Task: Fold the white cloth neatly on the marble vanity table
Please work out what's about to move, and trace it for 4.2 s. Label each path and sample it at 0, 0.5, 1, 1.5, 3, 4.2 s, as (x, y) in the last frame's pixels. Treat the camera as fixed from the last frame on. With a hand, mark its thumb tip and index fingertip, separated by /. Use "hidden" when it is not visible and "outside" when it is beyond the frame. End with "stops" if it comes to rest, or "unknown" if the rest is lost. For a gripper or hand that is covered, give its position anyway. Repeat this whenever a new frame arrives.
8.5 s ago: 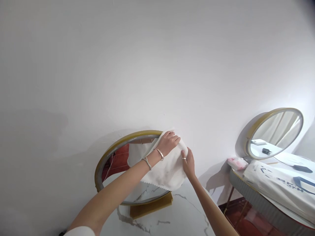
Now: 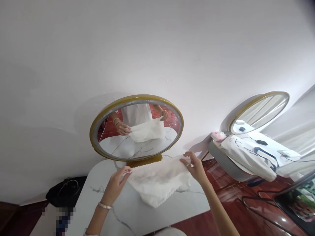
white cloth with scalloped edges: (158, 180) (166, 180) (187, 156) (204, 188) (175, 175) (183, 172)
left hand: (131, 172)/(131, 173) (141, 165)/(136, 170) (159, 143)/(155, 143) (170, 189)/(173, 197) (166, 152)/(162, 154) (177, 180)/(176, 170)
right hand: (182, 159)/(183, 158) (198, 165)/(197, 166) (215, 142)/(213, 141) (243, 184)/(238, 183) (170, 152)/(171, 148) (191, 171)/(192, 163)

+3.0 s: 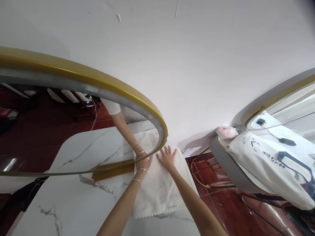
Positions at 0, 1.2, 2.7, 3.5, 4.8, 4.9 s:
white cloth with scalloped edges: (160, 185) (169, 185) (156, 207) (131, 215) (97, 233) (96, 234)
left hand: (151, 154)/(147, 155) (160, 196)/(160, 181) (172, 180)/(174, 169) (145, 179)/(150, 168) (92, 221)/(95, 204) (93, 211)/(95, 195)
right hand: (157, 154)/(159, 148) (180, 183)/(183, 171) (169, 211)/(172, 193) outside/(137, 212) outside/(108, 221) (110, 220)/(113, 202)

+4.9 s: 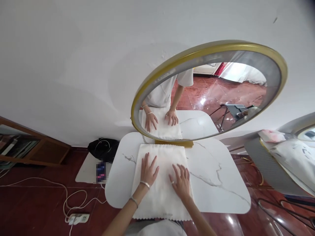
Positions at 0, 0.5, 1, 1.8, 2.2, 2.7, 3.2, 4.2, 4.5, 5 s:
white cloth with scalloped edges: (162, 180) (146, 171) (141, 162) (140, 158) (134, 165) (144, 166) (139, 160) (182, 179) (180, 171) (194, 184)
left hand: (157, 166)/(156, 156) (141, 152)/(140, 143) (137, 143)/(135, 136) (136, 142)/(137, 136) (126, 172)/(122, 162) (135, 174)/(133, 163) (129, 167)/(126, 158) (168, 165)/(165, 156) (165, 151)/(163, 148) (202, 174)/(216, 183)
right hand: (171, 175)/(173, 163) (150, 155)/(152, 144) (146, 143)/(148, 137) (145, 139)/(144, 136) (132, 156)/(130, 147) (149, 167)/(150, 155) (140, 161)/(143, 150) (180, 203)/(181, 184) (176, 192)/(179, 181) (178, 191)/(178, 178)

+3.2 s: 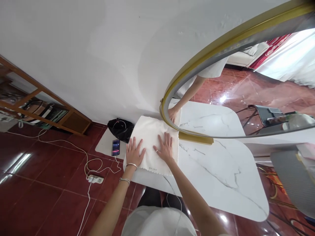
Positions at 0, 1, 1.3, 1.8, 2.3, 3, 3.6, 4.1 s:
white cloth with scalloped edges: (154, 144) (194, 171) (194, 163) (216, 180) outside (307, 63) (284, 80) (250, 87)
left hand: (144, 149)/(142, 140) (182, 155)/(180, 146) (181, 141)/(179, 138) (238, 174)/(253, 187) unknown
right hand: (154, 145)/(159, 135) (189, 191)/(194, 175) (185, 181)/(192, 172) (190, 181)/(194, 170) (294, 152)/(263, 124) (265, 90)/outside (275, 63)/outside (233, 64)/(230, 35)

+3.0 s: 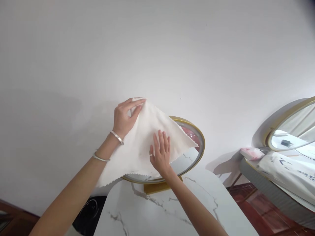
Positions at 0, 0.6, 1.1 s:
white cloth with scalloped edges: (143, 144) (154, 144) (148, 148)
left hand: (141, 110)/(145, 105) (147, 124)/(149, 117) (123, 142)/(122, 132)
right hand: (156, 147)/(156, 135) (152, 136)/(154, 124) (133, 144)/(125, 136)

